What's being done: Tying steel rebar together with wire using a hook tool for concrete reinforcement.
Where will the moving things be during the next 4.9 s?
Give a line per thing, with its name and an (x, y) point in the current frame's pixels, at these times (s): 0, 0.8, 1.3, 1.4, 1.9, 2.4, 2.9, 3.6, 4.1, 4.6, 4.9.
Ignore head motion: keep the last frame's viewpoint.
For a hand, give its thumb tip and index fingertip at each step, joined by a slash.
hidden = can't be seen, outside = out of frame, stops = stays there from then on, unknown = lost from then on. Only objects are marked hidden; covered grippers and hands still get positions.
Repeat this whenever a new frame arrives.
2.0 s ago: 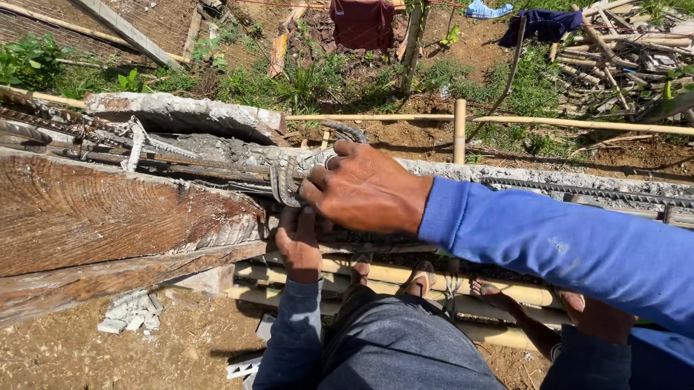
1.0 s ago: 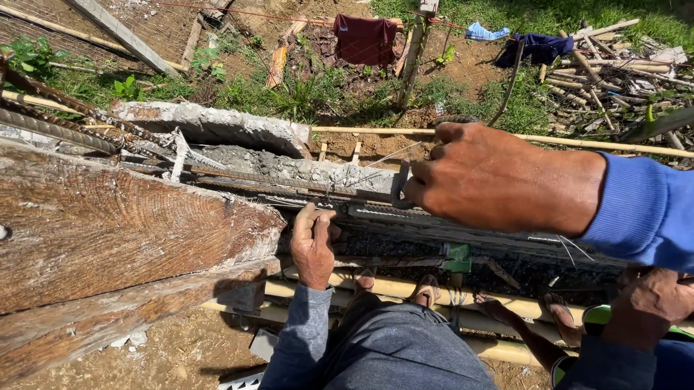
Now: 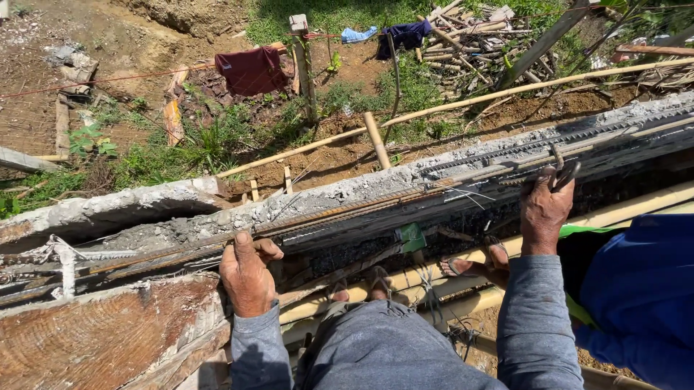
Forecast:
steel hook tool with loop handle: (562, 179) (555, 184) (558, 185) (557, 182) (555, 174) (556, 201) (550, 212) (499, 240) (308, 231) (316, 229) (322, 227)
short bent rebar piece: (556, 163) (595, 154) (603, 155) (605, 152) (604, 153) (589, 177) (565, 187) (460, 276) (246, 244) (224, 224) (226, 217)
folded tie wire with loop: hidden (582, 148) (594, 148) (591, 147) (575, 139) (597, 168) (580, 190) (517, 210) (275, 207) (281, 197) (289, 197)
left hand: (238, 237)/(258, 240) (310, 240)/(309, 228) (353, 227)/(362, 215) (357, 221)/(365, 197) (364, 221)/(376, 201) (364, 219)/(379, 209) (360, 219)/(381, 233) (345, 236)/(358, 221) (278, 257)/(286, 254) (248, 250)/(259, 248) (242, 260)/(254, 258)
right hand: (546, 166)/(544, 165) (541, 173)/(537, 175) (542, 175)/(540, 176) (541, 175)/(539, 175) (537, 170)/(532, 175) (543, 187)/(538, 191) (540, 203)/(532, 210) (477, 243)/(472, 243) (303, 241)/(313, 235) (304, 236)/(314, 231) (307, 235)/(319, 232)

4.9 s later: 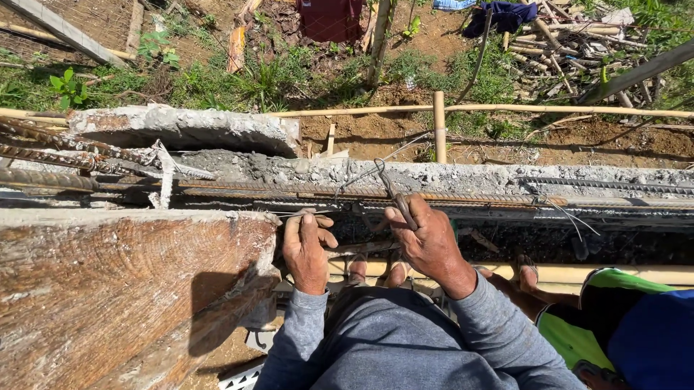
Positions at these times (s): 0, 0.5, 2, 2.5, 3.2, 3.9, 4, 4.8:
steel hook tool with loop handle: (406, 212) (404, 210) (401, 214) (392, 212) (470, 176) (522, 251) (612, 284) (540, 309)
short bent rebar piece: (388, 186) (389, 184) (395, 187) (388, 191) (357, 198) (358, 193) stops
folded tie wire with loop: (382, 170) (381, 167) (379, 177) (400, 154) (436, 117) (548, 189) (673, 255) (680, 369)
left hand: (308, 215)/(317, 217) (334, 226)/(335, 216) (331, 191)/(331, 170) (378, 230)/(345, 206) (366, 216)/(357, 213) stops
right hand: (387, 215)/(400, 216) (388, 216)/(400, 216) (383, 214)/(393, 216) (379, 216)/(393, 215) (457, 182)/(464, 188) (495, 256)/(493, 263) (591, 271)/(555, 284) (558, 332)/(532, 315)

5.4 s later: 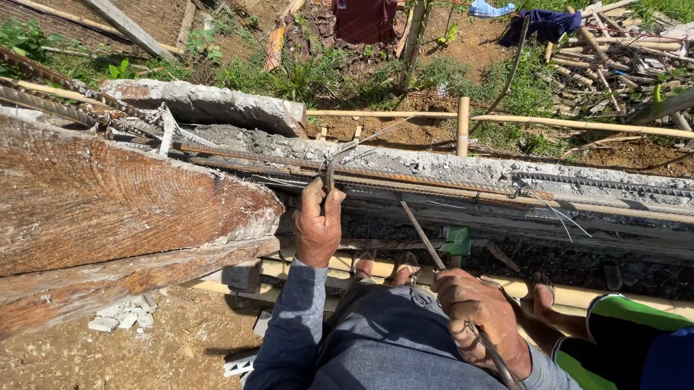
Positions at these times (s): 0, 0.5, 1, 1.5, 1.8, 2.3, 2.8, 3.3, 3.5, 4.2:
steel hook tool with loop handle: (455, 290) (456, 294) (432, 285) (458, 288) (508, 270) (479, 266) (473, 266) (465, 267) (466, 269) (460, 274)
short bent rebar piece: (330, 173) (320, 170) (311, 172) (320, 175) (321, 173) (320, 180) (330, 167) (327, 164) (330, 159) (334, 161)
folded tie wire with loop: hidden hidden (415, 358) (460, 355) (491, 231) (456, 211) (468, 228) (455, 234) (460, 241) (460, 256)
left hand: (338, 194)/(328, 184) (329, 193)/(327, 188) (325, 198)/(318, 190) (332, 198)/(324, 188) (331, 195)/(326, 190) (332, 194)/(324, 189) (340, 181)/(330, 178) (334, 180)/(328, 194) (336, 176)/(327, 188) (339, 177)/(330, 184)
right hand: (457, 312)/(462, 311) (456, 324)/(456, 318) (426, 318)/(439, 310) (442, 321)/(446, 309) (490, 267)/(479, 276) (459, 258)/(446, 263) (453, 263)/(440, 256) (446, 266)/(435, 257) (446, 268)/(435, 261) (444, 272)/(437, 266)

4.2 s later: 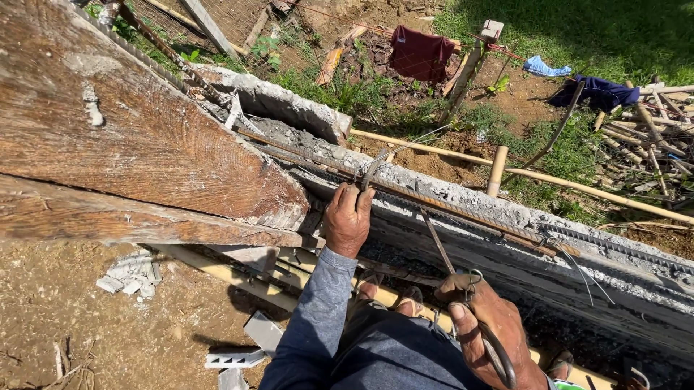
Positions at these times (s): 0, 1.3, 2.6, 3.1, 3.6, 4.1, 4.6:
steel hook tool with loop handle: (468, 305) (446, 269) (422, 252) (419, 255) (424, 243) (428, 236) (424, 240)
short bent rebar piece: (370, 173) (364, 170) (364, 157) stops
folded tie wire with loop: (472, 288) (422, 241) (361, 230) (365, 231) (364, 225) (381, 227) (376, 225)
left hand: (371, 190)/(360, 195) (357, 197)/(350, 188) (360, 220)/(368, 221) (364, 219)/(367, 215) (363, 214)/(363, 206) (369, 217)/(364, 210) (371, 216)/(367, 203)
right hand: (453, 300)/(447, 293) (417, 263)/(432, 284) (394, 254)/(391, 261) (392, 261)/(389, 271) (400, 245)/(395, 254) (405, 236)/(398, 240) (391, 244)/(388, 251)

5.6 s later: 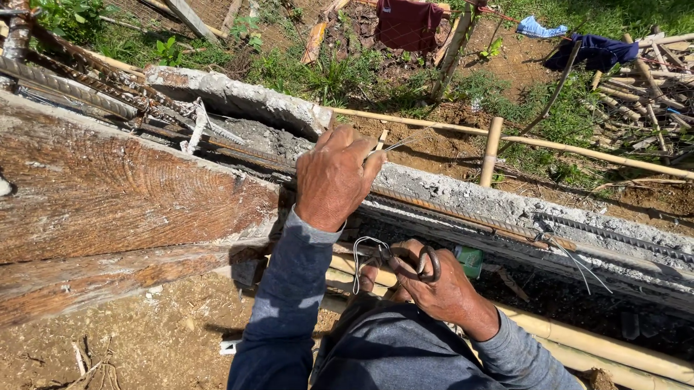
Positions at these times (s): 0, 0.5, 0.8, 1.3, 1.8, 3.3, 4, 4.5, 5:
steel hook tool with loop handle: (426, 265) (424, 253) (383, 223) (386, 229) (392, 198) (621, 224) (553, 197) (410, 179) (404, 176)
short bent rebar piece: (352, 181) (352, 181) (355, 211) (341, 194) (352, 163) (348, 172) (354, 183) (348, 181) (351, 177)
folded tie wire with loop: (361, 249) (360, 232) (357, 215) (334, 212) (336, 175) (520, 122) (503, 114) hidden hidden
tie wire with long tails: (393, 146) (391, 109) (391, 134) (383, 105) (348, 139) stops
left hand: (381, 158)/(369, 144) (378, 127)/(371, 131) (379, 111)/(372, 112) (379, 121)/(382, 99) (318, 152)/(317, 138) (353, 190)/(349, 186) (355, 194)/(352, 195) stops
right hand: (395, 274)/(392, 260) (390, 252)/(389, 240) (361, 218)/(358, 199) (351, 225)/(350, 225) (358, 197)/(363, 212) (542, 201)/(537, 196) (523, 167)/(530, 162) (393, 172)/(402, 165) (396, 178)/(397, 162)

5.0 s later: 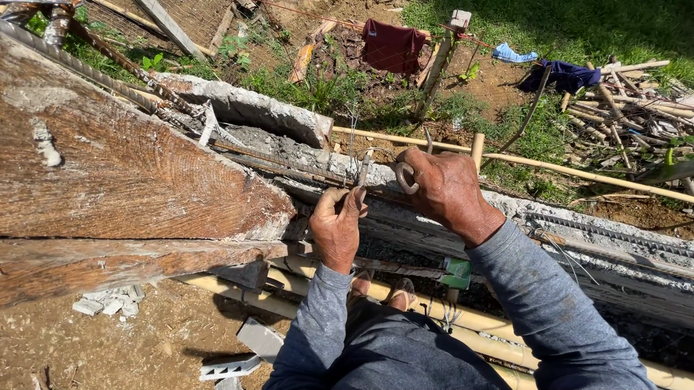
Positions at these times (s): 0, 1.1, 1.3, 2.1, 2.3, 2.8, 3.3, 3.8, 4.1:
steel hook tool with loop handle: (410, 174) (400, 179) (399, 179) (557, 312) (427, 264) (390, 222) (396, 217) (394, 220) (389, 218)
left hand: (359, 193)/(357, 195) (357, 191)/(358, 202) stops
right hand: (401, 177)/(403, 162) (400, 191)/(392, 174) (402, 194)/(403, 180) (644, 307)/(585, 285) (428, 274)/(436, 224) (395, 237)/(423, 190) (391, 225)/(398, 224) (385, 228)/(382, 218) (383, 226)/(384, 221)

